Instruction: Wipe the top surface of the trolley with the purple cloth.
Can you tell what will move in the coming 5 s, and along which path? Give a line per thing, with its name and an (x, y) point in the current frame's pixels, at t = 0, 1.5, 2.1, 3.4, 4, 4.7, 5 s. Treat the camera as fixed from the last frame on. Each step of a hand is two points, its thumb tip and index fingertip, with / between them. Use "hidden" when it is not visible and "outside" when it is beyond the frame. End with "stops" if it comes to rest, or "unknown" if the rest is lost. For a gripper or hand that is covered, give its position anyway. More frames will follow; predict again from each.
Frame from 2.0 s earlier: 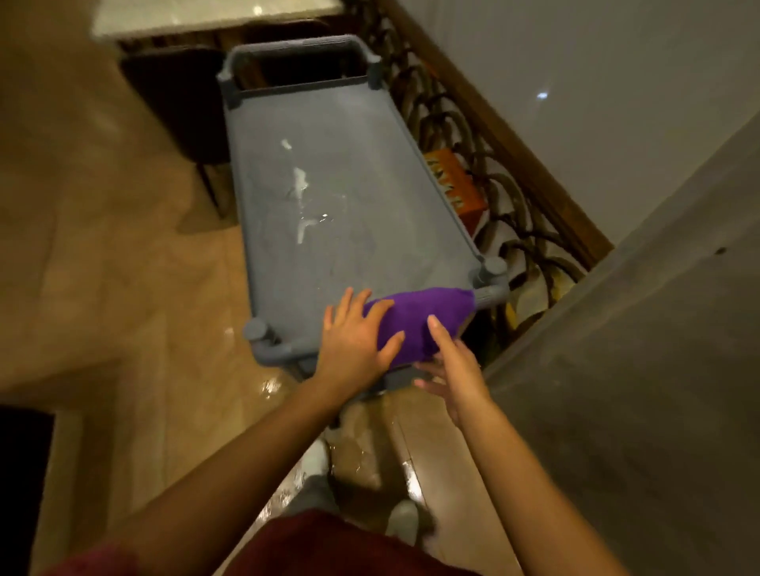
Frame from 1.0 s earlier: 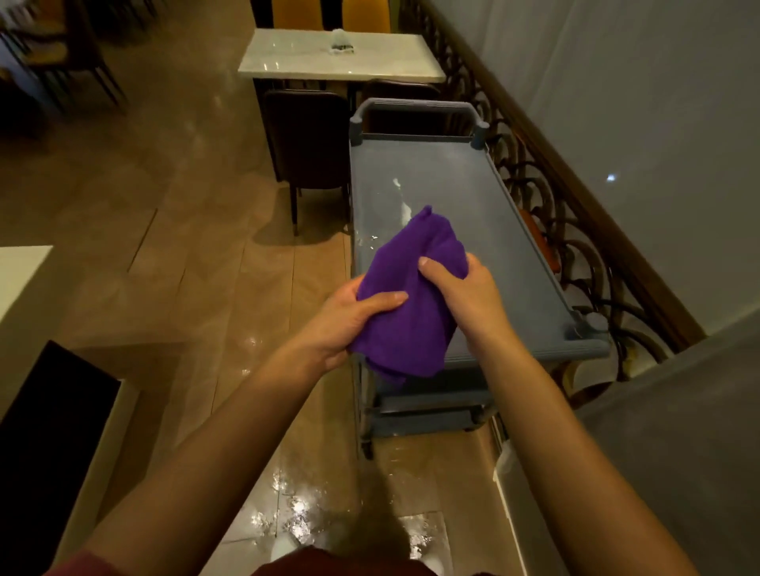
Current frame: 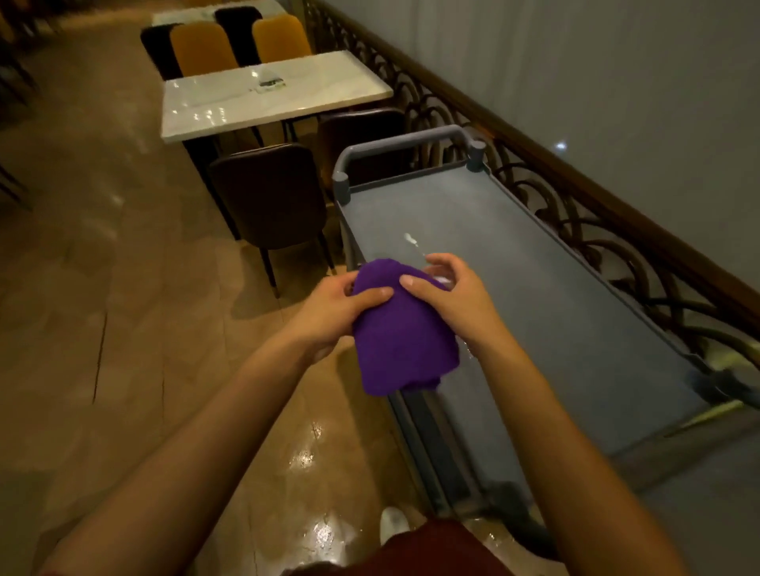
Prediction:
purple cloth: (403, 329) (505, 344) (447, 266) (388, 193) (348, 192) (414, 296) (399, 266)
left hand: (391, 288)/(391, 276) (365, 234)/(376, 211) (364, 225)/(376, 212) (341, 169)/(353, 149) (352, 167)/(359, 151) (353, 174)/(360, 166) (370, 212)/(381, 198)
right hand: (403, 276)/(420, 258) (495, 339)/(530, 358) (449, 275)/(475, 281) (403, 193)/(416, 199) (351, 204)/(363, 200) (405, 324)/(420, 310) (395, 289)/(412, 276)

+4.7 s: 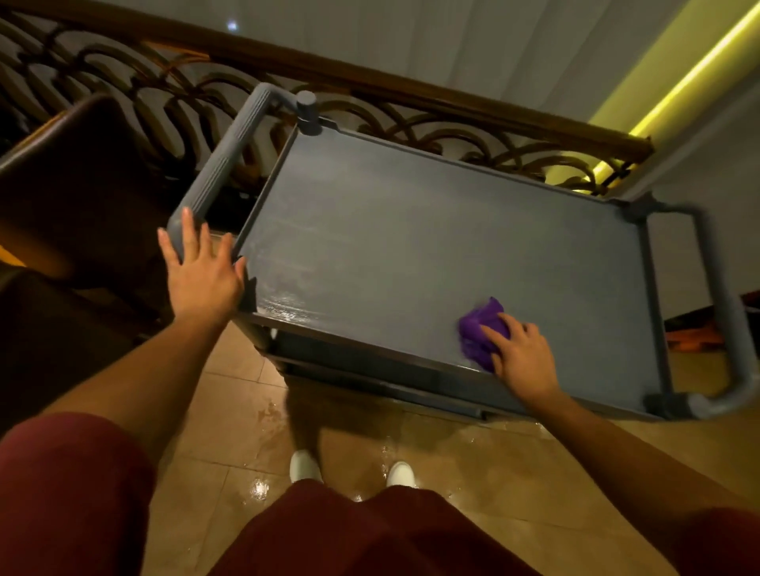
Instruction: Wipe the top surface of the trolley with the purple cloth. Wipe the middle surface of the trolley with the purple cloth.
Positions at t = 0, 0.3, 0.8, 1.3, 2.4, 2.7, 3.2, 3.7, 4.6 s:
purple cloth: (482, 334) (452, 322) (575, 349) (480, 430) (447, 430) (439, 391) (447, 370) (470, 345) (361, 315)
left hand: (241, 259)/(225, 236) (333, 290)/(319, 260) (387, 329)/(364, 302) (499, 403)/(486, 391) (465, 402)/(454, 408) (445, 373)/(447, 376) (438, 364)/(446, 361) (361, 348)/(346, 329) (319, 345)/(305, 322)
right hand: (497, 365)/(487, 337) (460, 345)/(454, 316) (586, 372)/(581, 345) (474, 450)/(486, 405) (448, 421)/(464, 398) (443, 380)/(465, 361) (439, 377)/(461, 354) (473, 342)/(479, 333) (344, 329)/(345, 313)

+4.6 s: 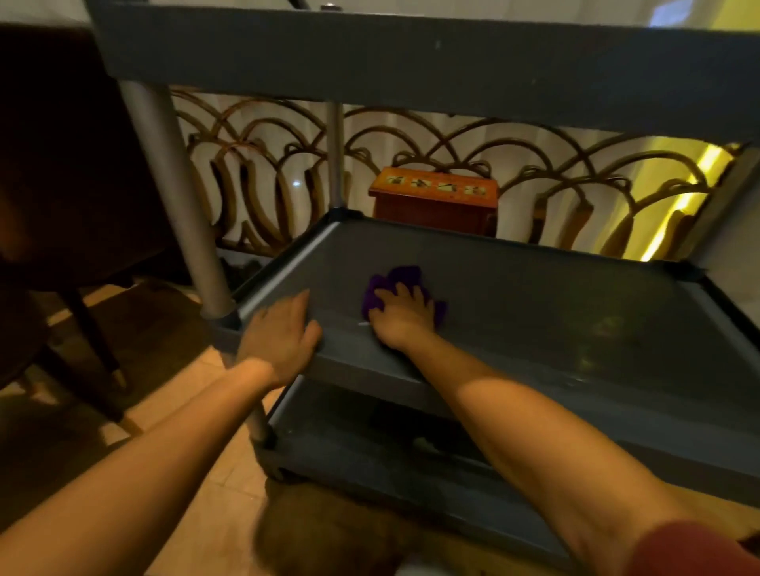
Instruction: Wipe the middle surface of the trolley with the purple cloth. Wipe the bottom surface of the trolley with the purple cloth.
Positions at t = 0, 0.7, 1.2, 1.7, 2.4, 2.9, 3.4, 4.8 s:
purple cloth: (401, 292) (327, 287) (286, 297) (464, 341) (579, 333) (573, 378) (563, 364) (509, 521)
left hand: (324, 322)/(307, 292) (298, 342)/(262, 290) (288, 310)/(253, 277) (285, 319)/(264, 301) (434, 341)/(408, 322) (437, 340)/(412, 324) (467, 297)/(468, 284) (517, 481)/(518, 465)
right hand: (372, 311)/(375, 296) (324, 284)/(334, 285) (265, 305)/(265, 294) (483, 378)/(467, 353) (604, 362)/(597, 350) (595, 410)/(573, 387) (590, 385)/(574, 332) (547, 508)/(556, 453)

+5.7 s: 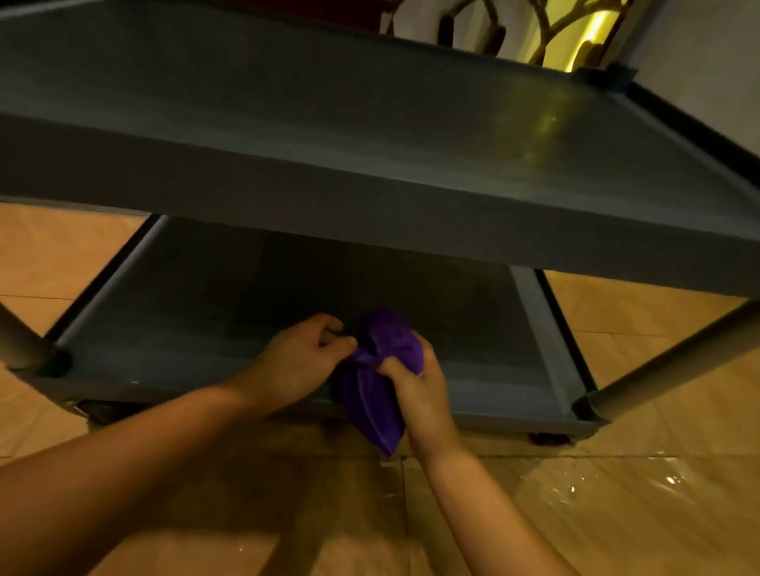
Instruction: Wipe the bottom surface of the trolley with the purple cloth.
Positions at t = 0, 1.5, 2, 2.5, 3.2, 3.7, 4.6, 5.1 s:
purple cloth: (379, 378) (417, 301) (240, 313) (204, 293) (277, 343) (346, 352) hidden hidden
left hand: (351, 344)/(345, 332) (137, 392)/(125, 346) (141, 395)/(124, 343) (127, 410)/(105, 340) (147, 401)/(125, 336) (158, 373)/(137, 351) unknown
right hand: (374, 368)/(392, 335) (418, 309)/(423, 294) (184, 311)/(196, 316) (204, 293)/(223, 266) (288, 351)/(282, 321) (366, 383)/(365, 354) unknown

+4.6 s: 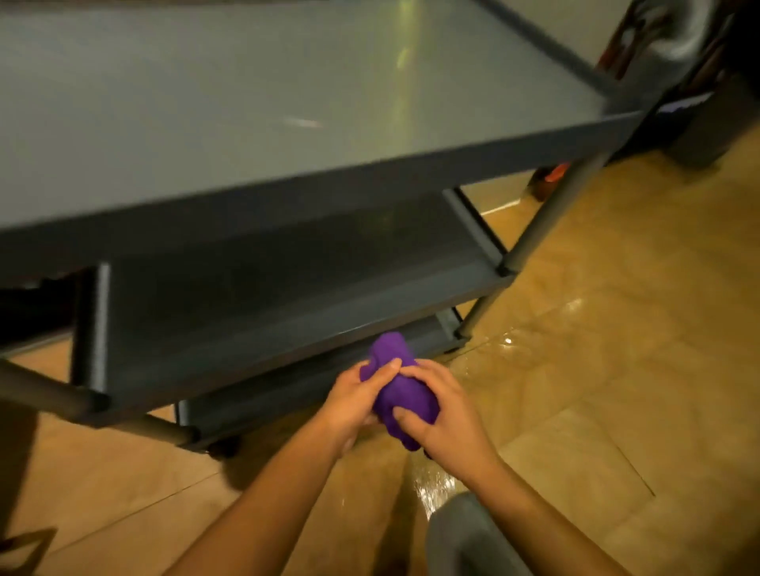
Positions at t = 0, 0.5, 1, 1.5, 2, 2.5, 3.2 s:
purple cloth: (400, 391) outside hidden hidden outside outside outside
left hand: (400, 367)/(398, 370) outside unknown
right hand: (397, 419)/(398, 375) outside unknown

